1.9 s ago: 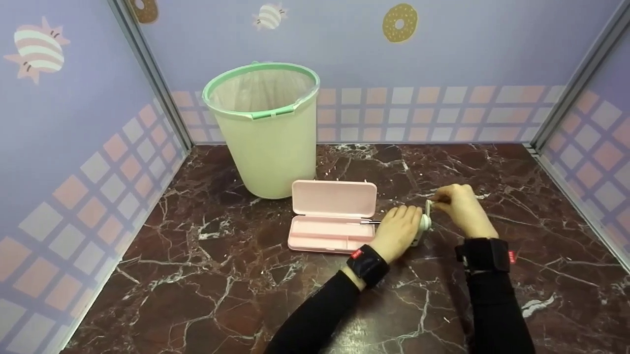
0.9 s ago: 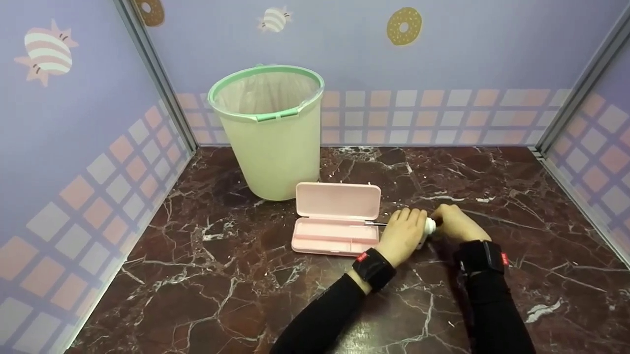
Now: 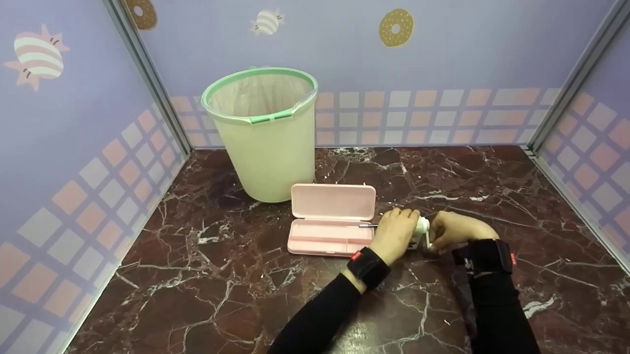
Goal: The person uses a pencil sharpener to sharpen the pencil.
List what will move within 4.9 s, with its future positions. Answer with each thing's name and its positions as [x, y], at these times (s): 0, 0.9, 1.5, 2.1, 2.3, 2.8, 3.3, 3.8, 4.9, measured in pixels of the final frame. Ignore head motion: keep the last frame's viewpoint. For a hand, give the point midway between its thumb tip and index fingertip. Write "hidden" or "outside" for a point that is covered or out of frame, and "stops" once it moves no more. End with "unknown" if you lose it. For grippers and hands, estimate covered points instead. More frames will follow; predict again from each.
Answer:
right hand: [430, 244] [431, 227] [427, 205] [425, 202] [425, 204] [422, 212] [420, 223] [424, 238] [431, 236]

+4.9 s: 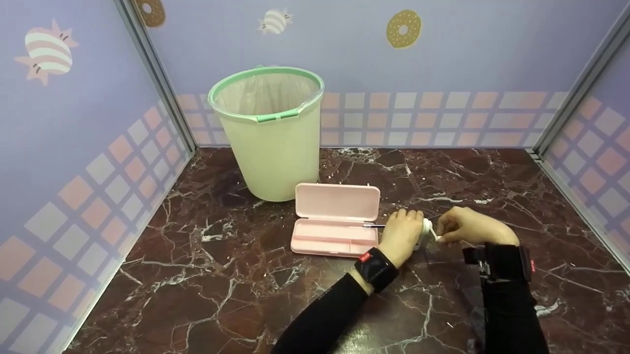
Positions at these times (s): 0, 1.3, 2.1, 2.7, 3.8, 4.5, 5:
right hand: [436, 238] [428, 204] [424, 226] [430, 248] [433, 226] [431, 212] [428, 203]

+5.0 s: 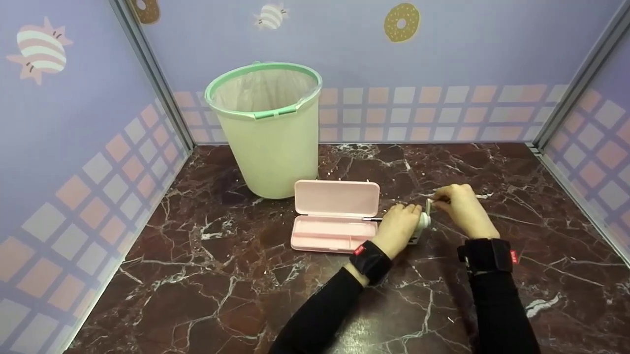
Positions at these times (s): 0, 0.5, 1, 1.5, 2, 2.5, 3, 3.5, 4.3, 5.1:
right hand: [428, 198] [422, 204] [426, 230] [429, 239] [433, 231] [433, 217] [431, 207] [429, 199] [423, 197] [421, 208]

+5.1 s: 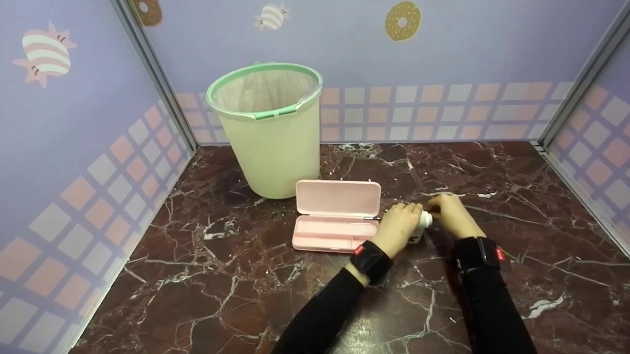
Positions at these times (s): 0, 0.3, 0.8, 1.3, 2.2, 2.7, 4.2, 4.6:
right hand: [423, 208] [426, 230] [433, 240] [434, 221] [424, 205] unknown

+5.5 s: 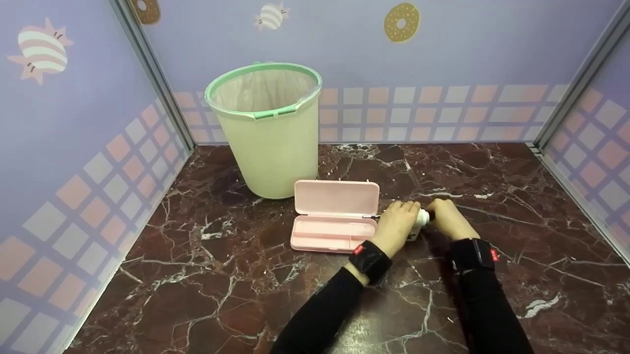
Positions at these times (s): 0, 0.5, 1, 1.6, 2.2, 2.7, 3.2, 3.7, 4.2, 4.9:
right hand: [422, 220] [426, 233] [432, 235] [433, 222] [431, 211] [425, 194] [423, 224] [428, 235] [431, 233] [430, 204]

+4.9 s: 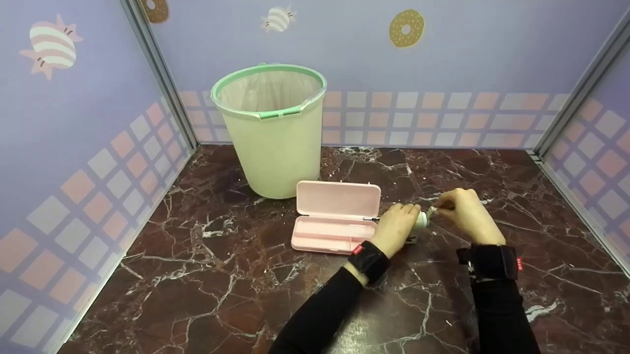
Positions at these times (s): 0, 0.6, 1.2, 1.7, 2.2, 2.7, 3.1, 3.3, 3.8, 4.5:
right hand: [431, 207] [425, 198] [421, 227] [429, 239] [432, 229] [432, 225] [431, 222] [431, 218] [430, 203] [423, 205]

